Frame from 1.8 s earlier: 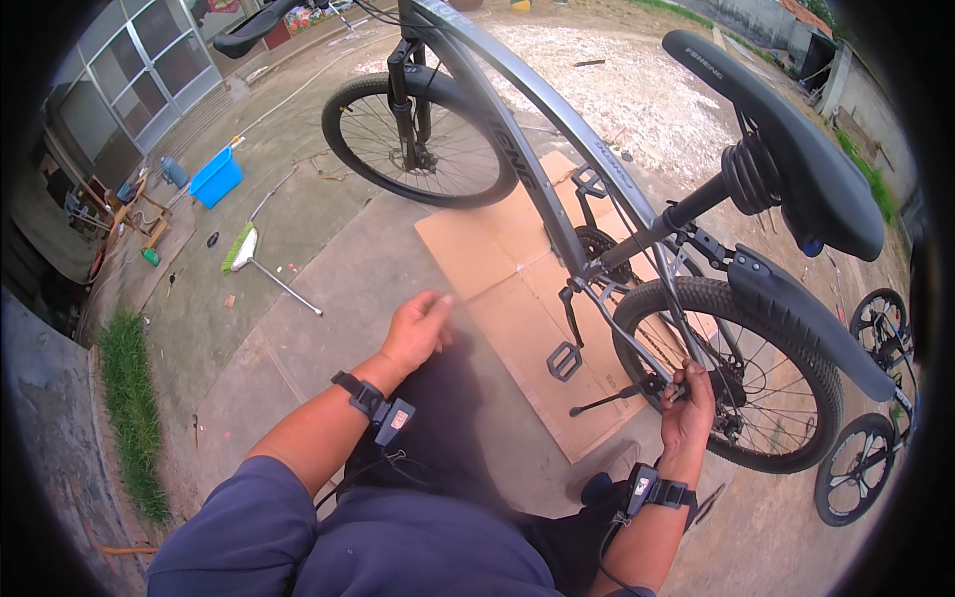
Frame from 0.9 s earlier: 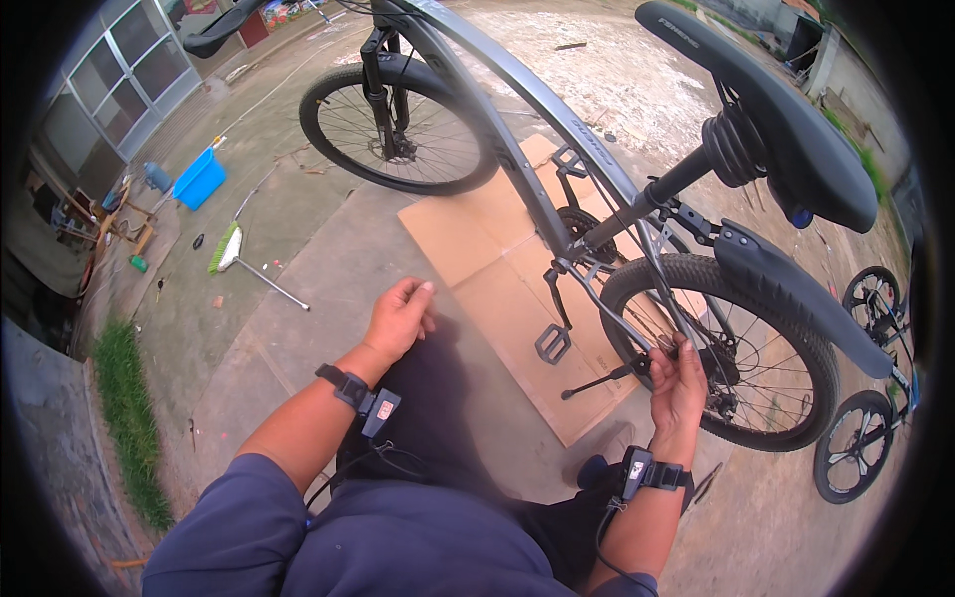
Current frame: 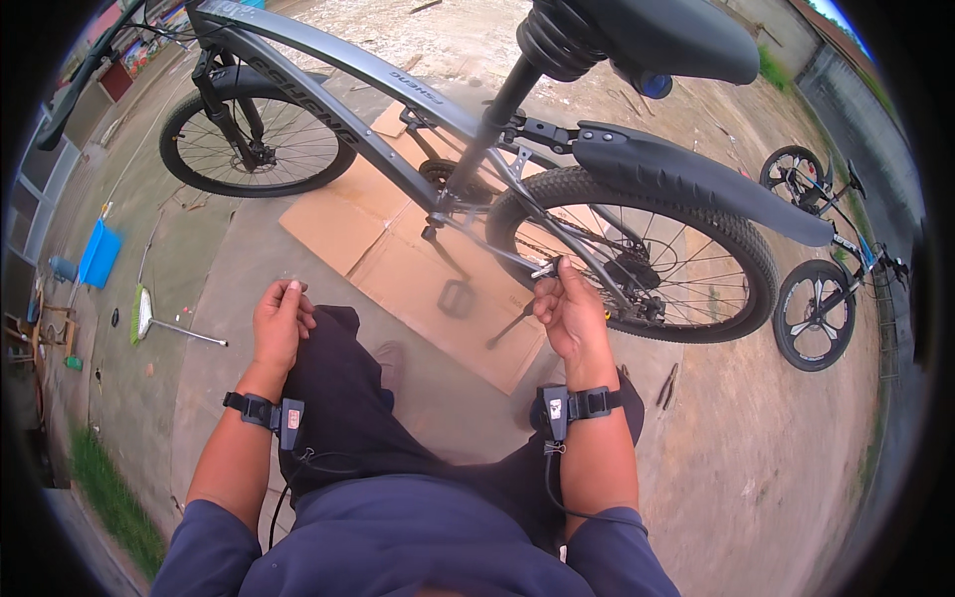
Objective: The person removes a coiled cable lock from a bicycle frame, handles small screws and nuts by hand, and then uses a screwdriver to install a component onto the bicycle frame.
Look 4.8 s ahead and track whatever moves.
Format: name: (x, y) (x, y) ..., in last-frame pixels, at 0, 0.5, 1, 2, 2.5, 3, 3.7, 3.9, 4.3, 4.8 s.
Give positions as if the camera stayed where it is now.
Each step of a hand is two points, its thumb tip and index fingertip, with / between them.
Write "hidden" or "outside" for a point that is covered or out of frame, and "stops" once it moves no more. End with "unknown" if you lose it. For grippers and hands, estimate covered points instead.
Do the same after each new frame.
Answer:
small black and silver metal bicycle component: (548, 270) (546, 267) (551, 270) (511, 281) (400, 362) (361, 385) (366, 392) (356, 388) (333, 373) (270, 374)
left hand: (294, 282)/(305, 289) (294, 282)/(304, 288) (294, 282)/(304, 288) (288, 280)/(298, 285) (390, 352)/(407, 341) (350, 373)/(369, 376) (348, 394)/(368, 391) (336, 386)/(356, 389) (314, 374)/(341, 368) (277, 383)/(279, 369)
right hand: (567, 259)/(547, 266) (554, 265)/(545, 265) (560, 269)/(550, 263) (498, 291)/(499, 270) (392, 380)/(401, 345) (379, 418)/(369, 359) (372, 398)/(370, 384) (365, 397)/(357, 382) (349, 382)/(344, 369) (385, 363)/(382, 344)

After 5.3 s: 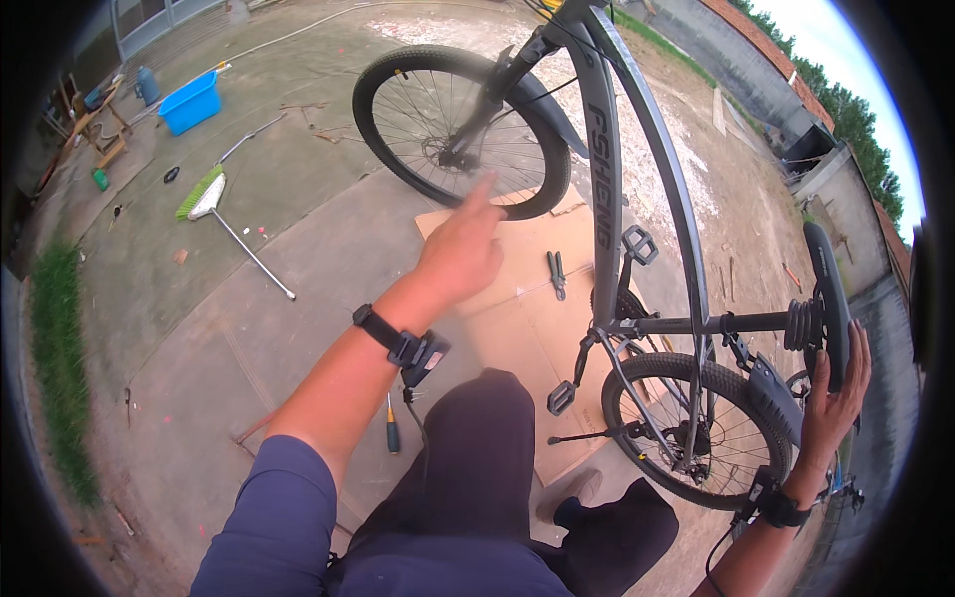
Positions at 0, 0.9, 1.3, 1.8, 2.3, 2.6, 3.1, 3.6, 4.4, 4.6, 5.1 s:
left hand: (494, 246)/(497, 221) (584, 91)/(585, 85) (583, 108)/(583, 102) (580, 94)/(582, 85) (578, 82)/(580, 74) (552, 149)/(559, 133) (507, 175)/(495, 155) (464, 208)/(454, 193) (387, 309)/(390, 318) (384, 312)/(392, 323) (386, 322)/(392, 330)
right hand: (826, 355)/(850, 327) (836, 333)/(853, 305) (841, 338)/(854, 308) (840, 335)/(855, 307) (842, 336)/(855, 309) (836, 329)/(851, 302) (827, 309)/(841, 286) (825, 300)/(838, 279) (824, 289)/(836, 274) (827, 286)/(836, 273) (831, 285)/(838, 274)

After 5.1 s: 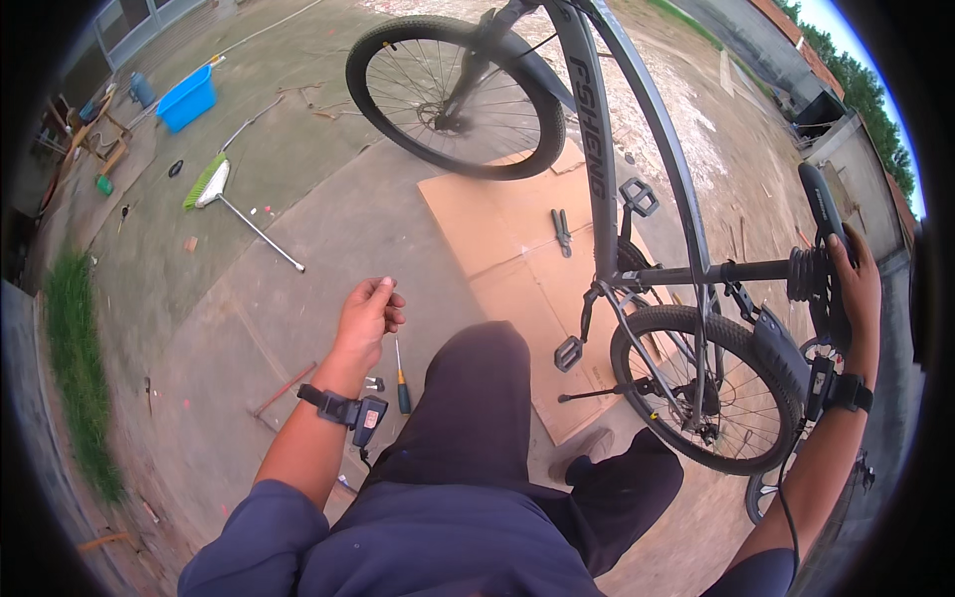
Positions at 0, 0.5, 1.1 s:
right hand: (835, 238)/(842, 228) (839, 239)/(845, 228) (791, 312)/(798, 285)

